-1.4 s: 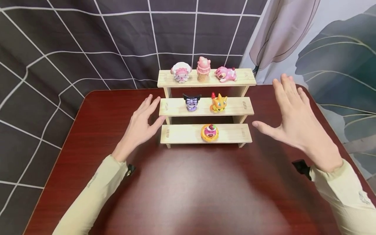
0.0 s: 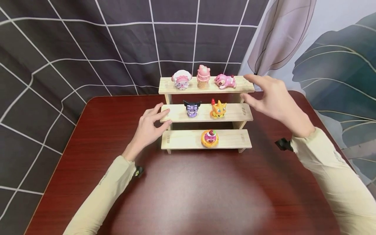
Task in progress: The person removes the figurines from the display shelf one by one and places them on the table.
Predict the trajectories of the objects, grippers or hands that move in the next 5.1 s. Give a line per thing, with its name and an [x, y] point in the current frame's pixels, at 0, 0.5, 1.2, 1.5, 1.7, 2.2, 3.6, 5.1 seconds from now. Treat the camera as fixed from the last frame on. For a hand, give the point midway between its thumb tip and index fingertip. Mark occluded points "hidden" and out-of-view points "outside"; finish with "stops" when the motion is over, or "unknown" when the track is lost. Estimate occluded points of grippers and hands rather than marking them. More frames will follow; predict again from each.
pink lying bear figurine: [225, 82] [225, 82] [225, 81] [225, 81] [225, 81] [226, 81] [227, 96] [209, 136]
right hand: [247, 85] [237, 78] [232, 80] [231, 80] [232, 81] [233, 82] [235, 97] [215, 137]

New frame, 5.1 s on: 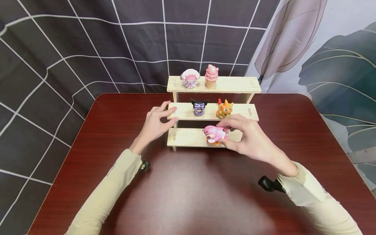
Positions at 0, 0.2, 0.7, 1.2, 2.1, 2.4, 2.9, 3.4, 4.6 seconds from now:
pink lying bear figurine: [216, 134] [213, 138] [200, 150] [191, 161] [174, 176] [169, 177] [165, 176] [162, 178] [162, 179]
right hand: [222, 135] [218, 140] [206, 152] [196, 162] [178, 178] [173, 179] [168, 179] [166, 180] [179, 176]

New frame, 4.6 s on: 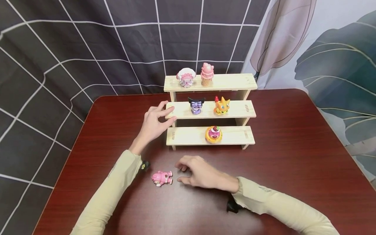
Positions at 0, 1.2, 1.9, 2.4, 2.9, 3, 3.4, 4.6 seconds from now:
right hand: [179, 175] [225, 87] [219, 71] [213, 72] [210, 72] [210, 72] [210, 73] [212, 79]

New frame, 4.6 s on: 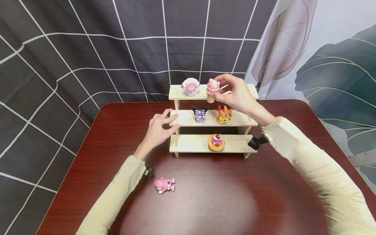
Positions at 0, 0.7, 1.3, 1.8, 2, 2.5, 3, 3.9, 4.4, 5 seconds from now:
pink ice cream cone figurine: [213, 89] [214, 101] [211, 117] [208, 131] [206, 137] [201, 151] [197, 160] [192, 171] [189, 175] [186, 179]
right hand: [215, 88] [217, 100] [214, 117] [210, 133] [208, 139] [203, 152] [199, 161] [193, 173] [190, 176] [187, 180]

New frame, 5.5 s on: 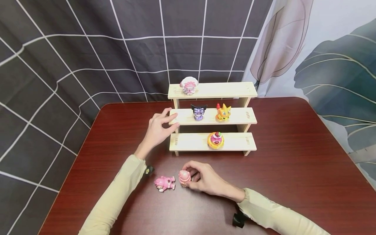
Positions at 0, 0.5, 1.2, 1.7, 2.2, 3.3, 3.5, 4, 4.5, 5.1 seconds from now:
right hand: [185, 180] [184, 183] [183, 181] [187, 178] [195, 168] [207, 107] [206, 99] [206, 88] [204, 85] [198, 83]

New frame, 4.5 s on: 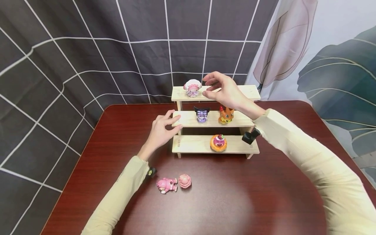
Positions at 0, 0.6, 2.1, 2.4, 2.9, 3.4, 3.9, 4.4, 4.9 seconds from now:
white and pink sheep figurine: [193, 88] [193, 88] [193, 88] [192, 88] [194, 88] [195, 89] [197, 91] [198, 96] [201, 98]
right hand: [207, 87] [201, 86] [195, 86] [195, 86] [196, 86] [198, 86] [200, 89] [202, 93] [205, 97]

